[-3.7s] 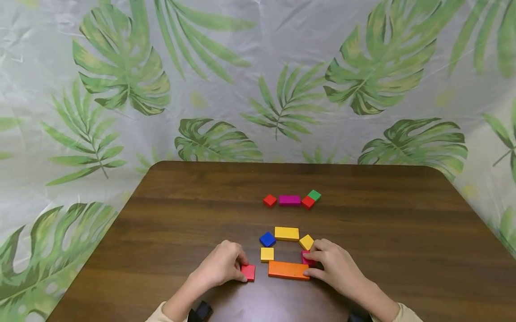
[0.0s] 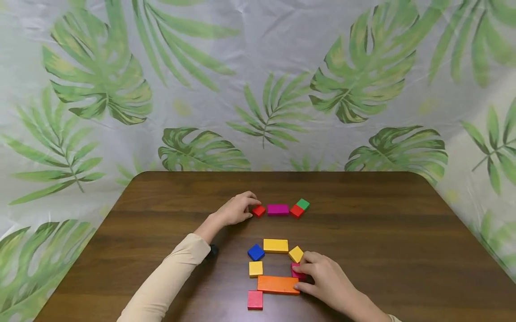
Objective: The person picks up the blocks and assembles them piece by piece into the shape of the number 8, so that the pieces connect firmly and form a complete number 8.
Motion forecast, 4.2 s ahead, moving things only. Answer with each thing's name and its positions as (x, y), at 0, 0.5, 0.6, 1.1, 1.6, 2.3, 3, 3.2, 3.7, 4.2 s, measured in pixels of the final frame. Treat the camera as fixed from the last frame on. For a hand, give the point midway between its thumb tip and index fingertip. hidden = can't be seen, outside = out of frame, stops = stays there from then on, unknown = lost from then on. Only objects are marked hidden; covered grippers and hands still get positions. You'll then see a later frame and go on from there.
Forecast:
red square block: (259, 210) (242, 224) (237, 229) (226, 248) (225, 251) (225, 278) (230, 307) (233, 313) (245, 321) (249, 320)
left hand: (260, 208) (243, 223) (239, 227) (230, 244) (231, 251) (228, 282) (233, 311) (235, 316) outside (250, 321)

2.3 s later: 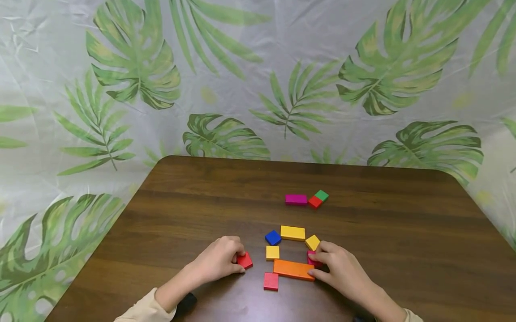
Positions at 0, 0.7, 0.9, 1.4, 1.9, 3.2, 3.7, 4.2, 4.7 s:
red square block: (244, 260) (249, 287) (252, 293) (263, 302) (267, 301) stops
left hand: (247, 264) (252, 291) (254, 296) (262, 304) (268, 302) (267, 275) (275, 261) (275, 268) (274, 268)

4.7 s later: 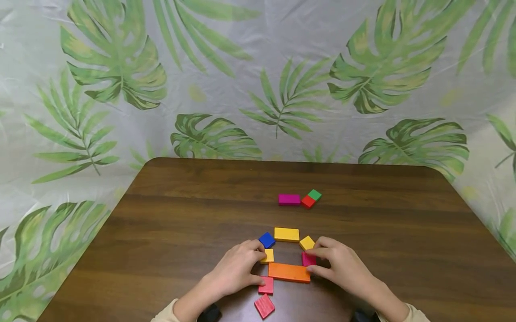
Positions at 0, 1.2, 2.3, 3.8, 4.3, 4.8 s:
green square block: (314, 195) (314, 195) (322, 202) (339, 243) (334, 268) (320, 290)
right hand: (309, 259) (317, 194) (325, 200) (343, 244) (339, 272) (325, 292)

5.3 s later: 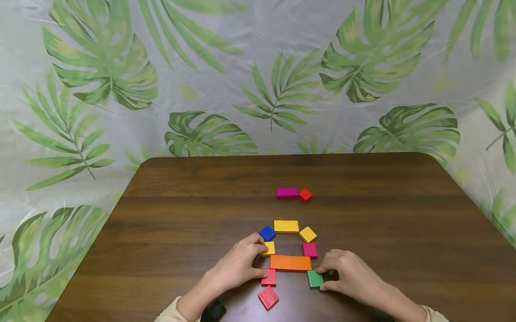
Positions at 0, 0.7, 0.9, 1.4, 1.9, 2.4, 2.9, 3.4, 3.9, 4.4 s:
red square block: (306, 194) (306, 194) (306, 194) (306, 194) (306, 194) (306, 194) (305, 194) (308, 198) (320, 210) (330, 227)
right hand: (321, 281) (320, 279) (320, 278) (320, 279) (323, 254) (323, 213) (308, 195) (311, 198) (323, 211) (333, 229)

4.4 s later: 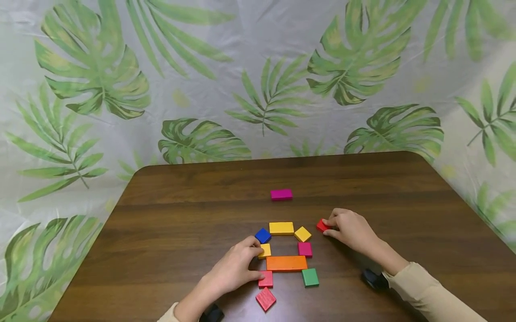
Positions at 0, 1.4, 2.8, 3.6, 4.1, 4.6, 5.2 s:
red square block: (322, 225) (331, 256) (322, 299) (316, 298) stops
right hand: (326, 228) (336, 256) (327, 297) (321, 297) (321, 297) (319, 296) (320, 274)

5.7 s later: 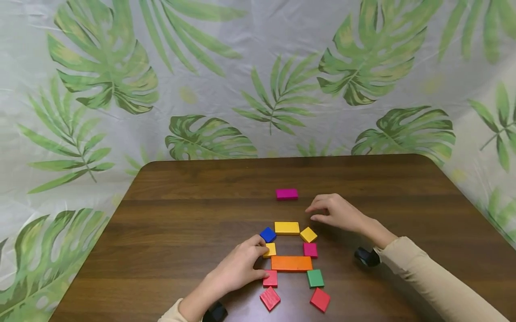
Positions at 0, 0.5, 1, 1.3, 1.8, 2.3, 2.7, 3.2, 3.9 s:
magenta rectangular block: (287, 194) (286, 194) (290, 195) (305, 201) (333, 225) (354, 265) (361, 308) outside outside
right hand: (311, 215) (294, 195) (299, 195) (314, 202) (342, 228) (363, 269) (367, 308) outside outside

